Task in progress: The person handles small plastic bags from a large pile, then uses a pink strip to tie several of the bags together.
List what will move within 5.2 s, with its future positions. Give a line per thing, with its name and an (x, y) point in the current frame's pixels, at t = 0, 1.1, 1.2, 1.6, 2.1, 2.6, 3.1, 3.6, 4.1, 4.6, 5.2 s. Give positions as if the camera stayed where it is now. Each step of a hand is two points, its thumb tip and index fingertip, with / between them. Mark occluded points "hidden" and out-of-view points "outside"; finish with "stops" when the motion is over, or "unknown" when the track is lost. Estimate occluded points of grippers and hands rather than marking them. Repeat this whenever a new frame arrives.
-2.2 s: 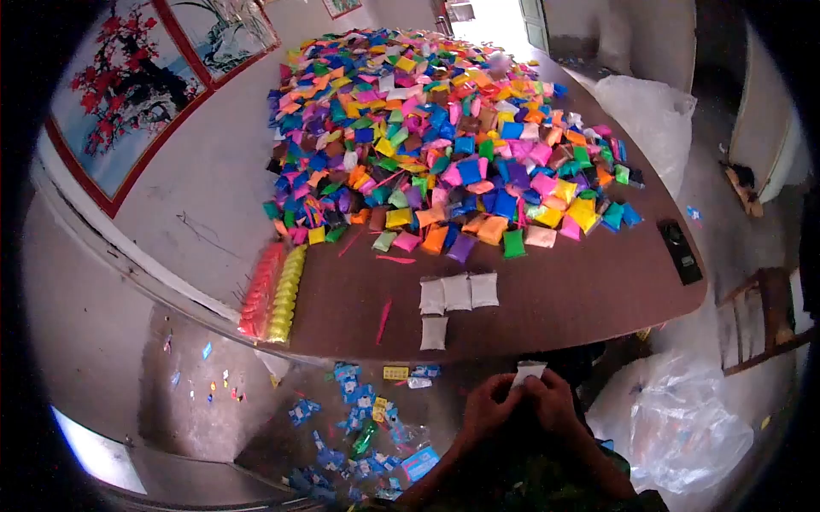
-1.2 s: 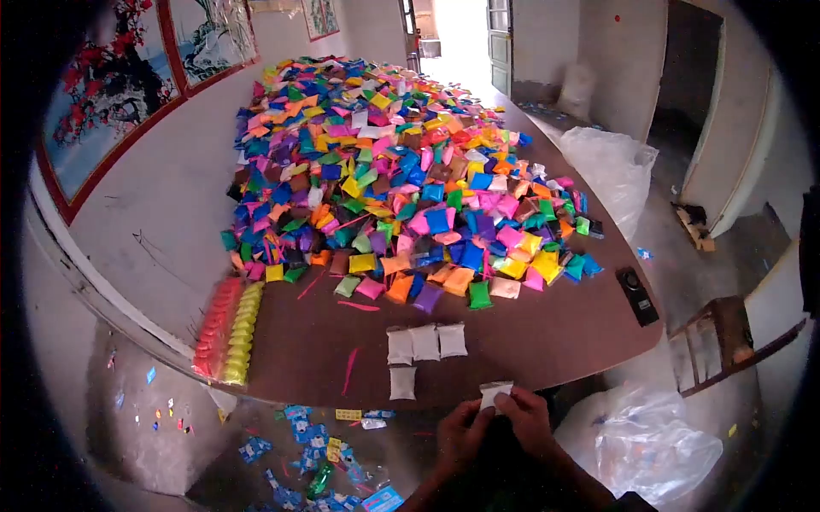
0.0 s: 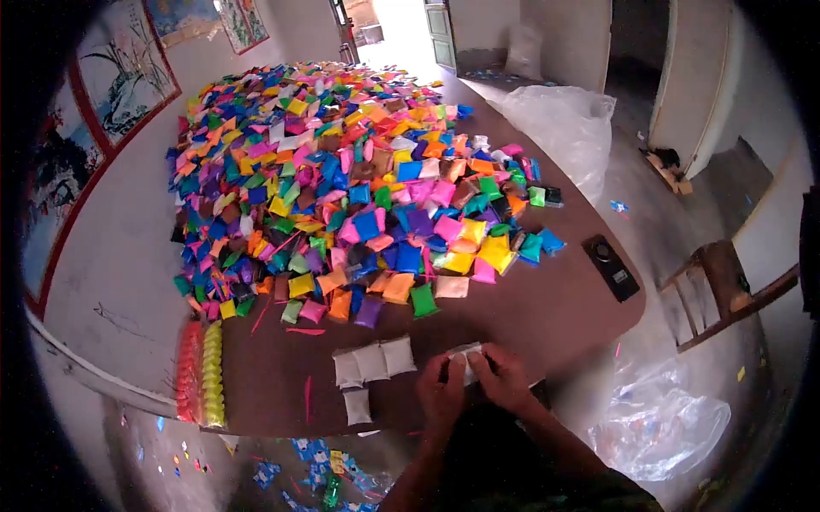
small white clay packet: (465, 362) (463, 363) (464, 361) (464, 356) (465, 350) (463, 345) (464, 351) (464, 357) (466, 362) stops

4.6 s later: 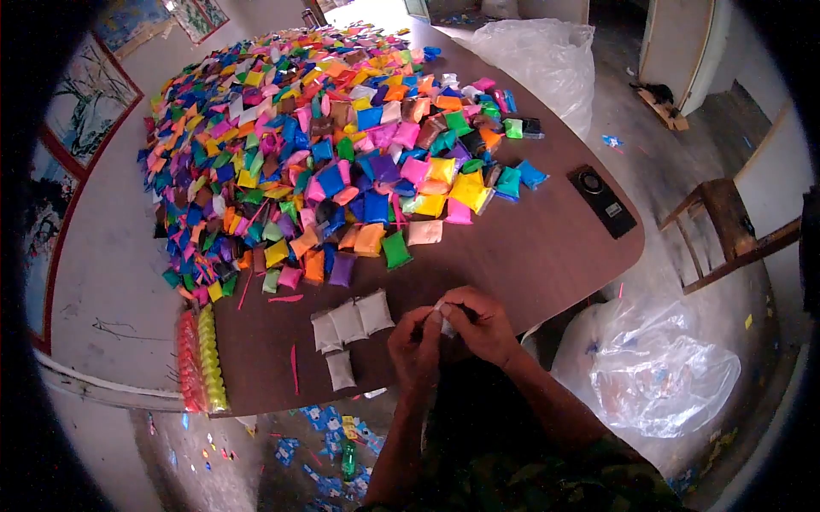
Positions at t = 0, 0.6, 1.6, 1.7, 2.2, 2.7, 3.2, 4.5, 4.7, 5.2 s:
small white clay packet: (443, 317) (442, 317) (432, 311) (432, 310) (430, 308) (430, 306) (430, 298) (439, 309) stops
left hand: (435, 315)/(435, 311) (434, 317)/(434, 312) (430, 314)/(424, 304) (430, 314)/(422, 302) (430, 311)/(412, 298) (436, 316)/(428, 314) (440, 316)/(433, 309) (439, 317)/(439, 313) (436, 315)/(437, 305) (434, 314)/(435, 305)

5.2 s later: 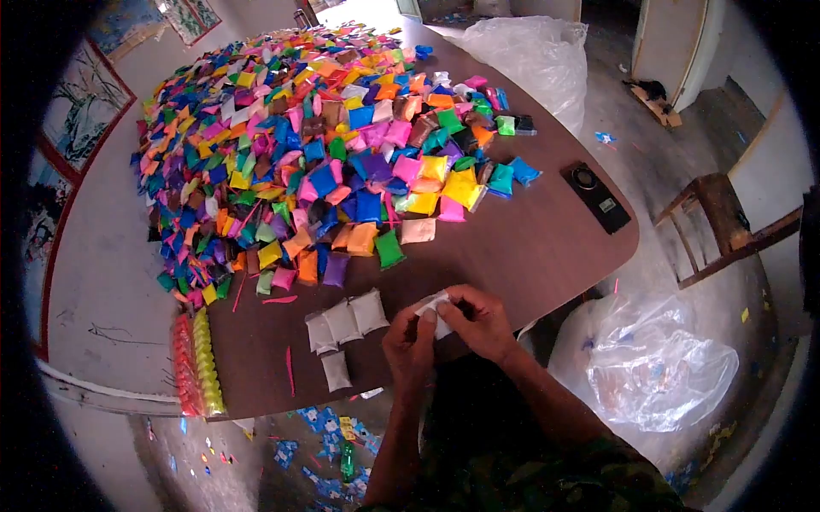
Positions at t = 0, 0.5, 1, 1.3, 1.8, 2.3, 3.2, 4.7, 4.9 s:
small white clay packet: (434, 314) (434, 315) (434, 318) (428, 313) (428, 305) (428, 298) (432, 294) (431, 308) (430, 308)

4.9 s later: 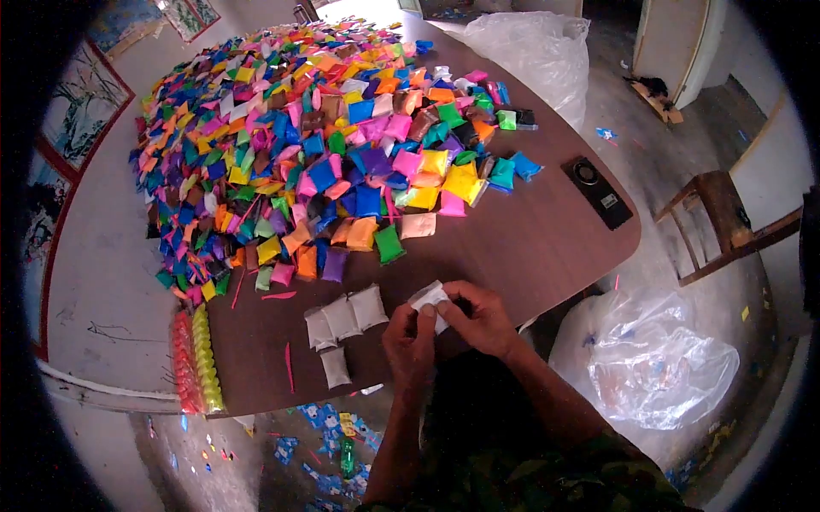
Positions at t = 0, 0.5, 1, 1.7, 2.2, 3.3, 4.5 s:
small white clay packet: (430, 303) (432, 306) (436, 310) (438, 315) (438, 315) (433, 399) (426, 399)
left hand: (427, 307)/(427, 306) (428, 309)/(426, 304) (428, 310)/(428, 307) (428, 310)/(427, 308) (426, 309)/(426, 308) (430, 393)/(426, 391) (420, 398)/(417, 396)
right hand: (443, 306)/(438, 297) (444, 307)/(438, 299) (442, 307)/(439, 300) (442, 305)/(439, 299) (441, 306)/(438, 298) (440, 404)/(435, 392) (434, 403)/(425, 396)

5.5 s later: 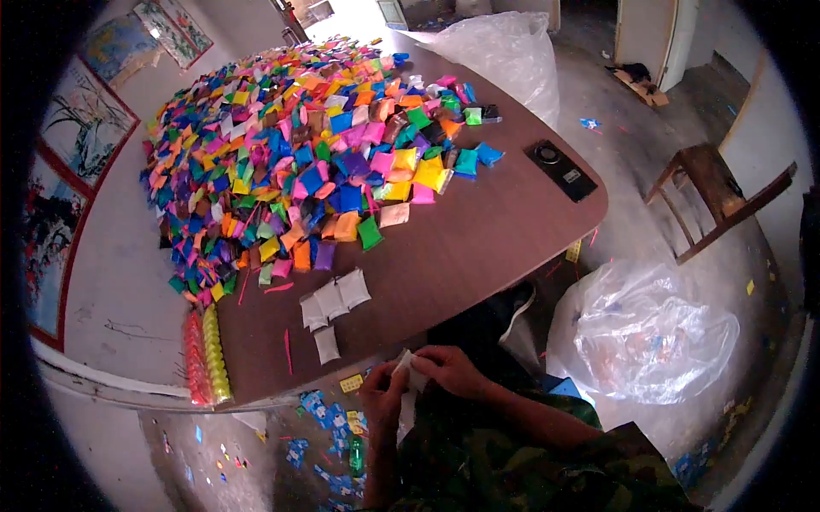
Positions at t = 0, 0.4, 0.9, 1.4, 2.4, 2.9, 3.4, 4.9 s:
small white clay packet: (410, 367) (407, 364) (402, 360) (402, 359) (401, 358) (405, 360) (406, 364) (445, 279)
left hand: (401, 370)/(401, 365) (407, 370)/(401, 367) (404, 371)/(401, 373) (407, 374)/(402, 371) (407, 373)/(401, 366) (409, 375)/(403, 368) (402, 372)/(402, 370) (305, 380)/(295, 369)
right hand: (417, 363)/(412, 362) (417, 361)/(414, 360) (415, 364)/(409, 359) (413, 363)/(409, 359) (411, 364)/(409, 360) (413, 365)/(408, 361) (413, 368)/(411, 365) (457, 275)/(458, 265)

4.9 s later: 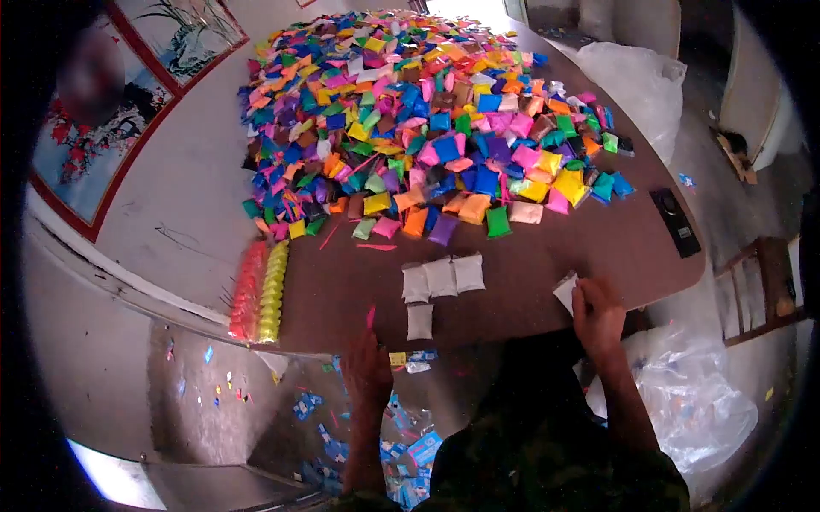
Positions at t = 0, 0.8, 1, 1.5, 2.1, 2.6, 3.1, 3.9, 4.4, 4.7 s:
pink plastic knife strip: (370, 324) (362, 336) (392, 316) (557, 299) (555, 282) (551, 302) (555, 284) (558, 298) (551, 296) (546, 299)
left hand: (381, 351)/(374, 337) (358, 346)/(359, 340) (386, 332)/(386, 327) (551, 312)/(548, 302) (554, 288)/(548, 287) (546, 309)/(541, 308) (553, 289)/(546, 288) (557, 306)/(550, 305) (550, 306)/(545, 303) (547, 309)/(541, 308)
right hand: (580, 293)/(584, 283) (562, 321)/(574, 297) (566, 316)/(577, 294) (570, 315)/(576, 298) (571, 314)/(577, 299) (571, 314)/(578, 298) (570, 312)/(578, 298) (578, 322)/(589, 305) (581, 318)/(588, 305) (584, 315)/(588, 306)

